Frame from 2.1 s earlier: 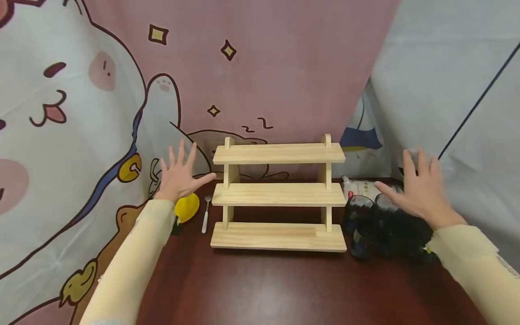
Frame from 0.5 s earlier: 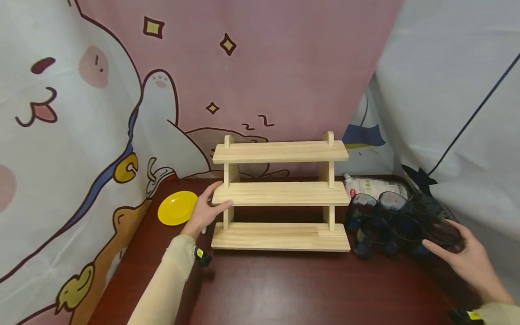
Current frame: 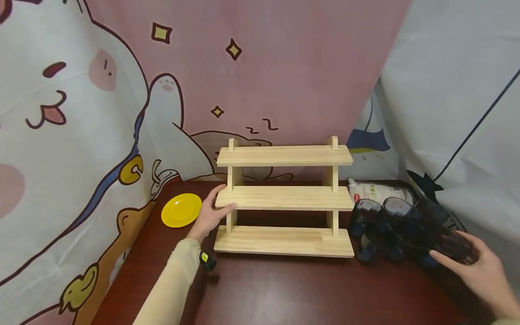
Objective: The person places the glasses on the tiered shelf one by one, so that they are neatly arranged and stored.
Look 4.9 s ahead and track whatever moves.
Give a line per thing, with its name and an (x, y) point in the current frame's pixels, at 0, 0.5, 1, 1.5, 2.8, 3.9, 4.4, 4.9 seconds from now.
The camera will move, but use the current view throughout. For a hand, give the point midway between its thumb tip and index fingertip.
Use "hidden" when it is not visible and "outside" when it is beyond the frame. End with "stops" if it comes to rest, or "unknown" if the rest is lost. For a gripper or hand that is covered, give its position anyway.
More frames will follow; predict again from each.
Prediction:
dark purple translucent glass: (445, 248) (460, 244) (465, 218) (415, 197) (296, 149) (266, 139) stops
right hand: (454, 240) (467, 234) (481, 204) (422, 182) (298, 137) (267, 125) (265, 123) (284, 135)

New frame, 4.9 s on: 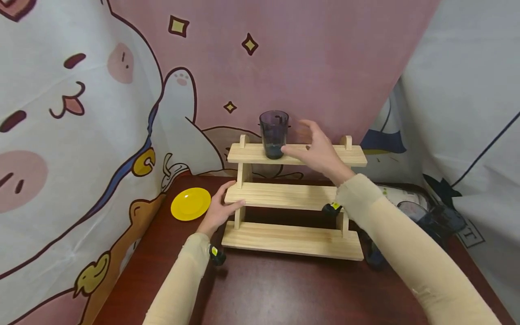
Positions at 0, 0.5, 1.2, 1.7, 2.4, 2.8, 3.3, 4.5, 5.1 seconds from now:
dark purple translucent glass: (419, 246) (419, 246) (419, 246) (419, 246) (419, 246) (423, 248) (423, 246) (449, 254) (461, 227)
right hand: (297, 133) (322, 155) (370, 188) (413, 205) (439, 232) (432, 239) (426, 240) (457, 242) (469, 215)

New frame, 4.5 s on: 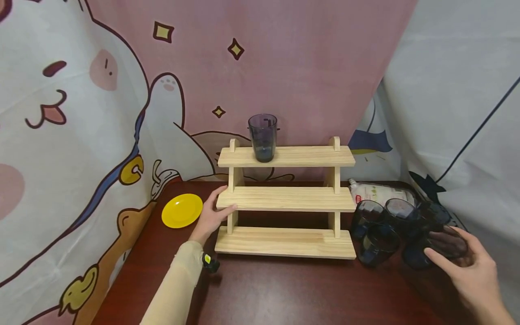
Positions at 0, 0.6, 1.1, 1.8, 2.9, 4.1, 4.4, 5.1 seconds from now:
dark purple translucent glass: (436, 249) (445, 222) (406, 200) (351, 166) (312, 139) stops
right hand: (443, 237) (453, 210) (414, 188) (358, 154) (318, 124) (318, 121) (331, 128) (363, 161)

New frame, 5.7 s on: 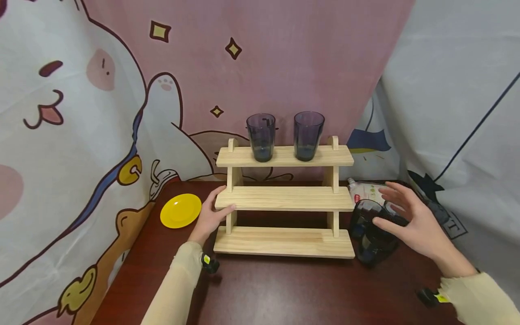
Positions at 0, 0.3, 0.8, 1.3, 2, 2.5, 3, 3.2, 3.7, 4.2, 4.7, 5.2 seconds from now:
dark gray translucent glass: (375, 246) (375, 246) (375, 246) (378, 245) (381, 246) (384, 248) (388, 245) (388, 241) (358, 224) (323, 205) (297, 193) (276, 185)
right hand: (386, 201) (396, 217) (394, 232) (386, 237) (385, 239) (390, 240) (397, 235) (396, 231) (364, 215) (329, 195) (301, 183) (280, 173)

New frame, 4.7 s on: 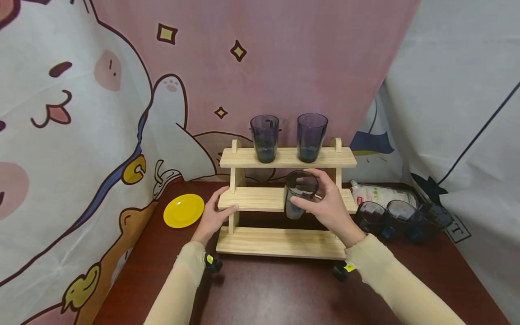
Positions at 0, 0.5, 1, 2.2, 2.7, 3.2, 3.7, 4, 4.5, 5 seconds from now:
dark gray translucent glass: (300, 194) (279, 186) (273, 185) (266, 183) stops
right hand: (304, 184) (283, 174) (276, 172) (269, 173) (282, 190) (326, 205) (388, 207) (427, 203) (449, 206) (441, 211)

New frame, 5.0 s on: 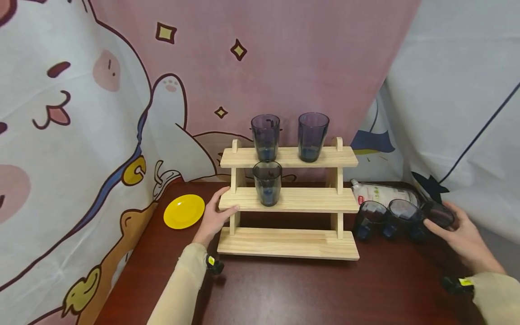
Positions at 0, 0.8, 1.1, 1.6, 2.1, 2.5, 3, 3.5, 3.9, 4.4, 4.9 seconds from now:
dark gray translucent glass: (431, 221) (434, 222) (440, 226) (451, 230) (468, 219) (457, 211) (422, 201) (378, 193) (351, 189) (329, 187) (322, 185)
right hand: (443, 210) (441, 212) (447, 216) (463, 217) (479, 206) (466, 197) (427, 186) (382, 178) (354, 175) (334, 174) (326, 172)

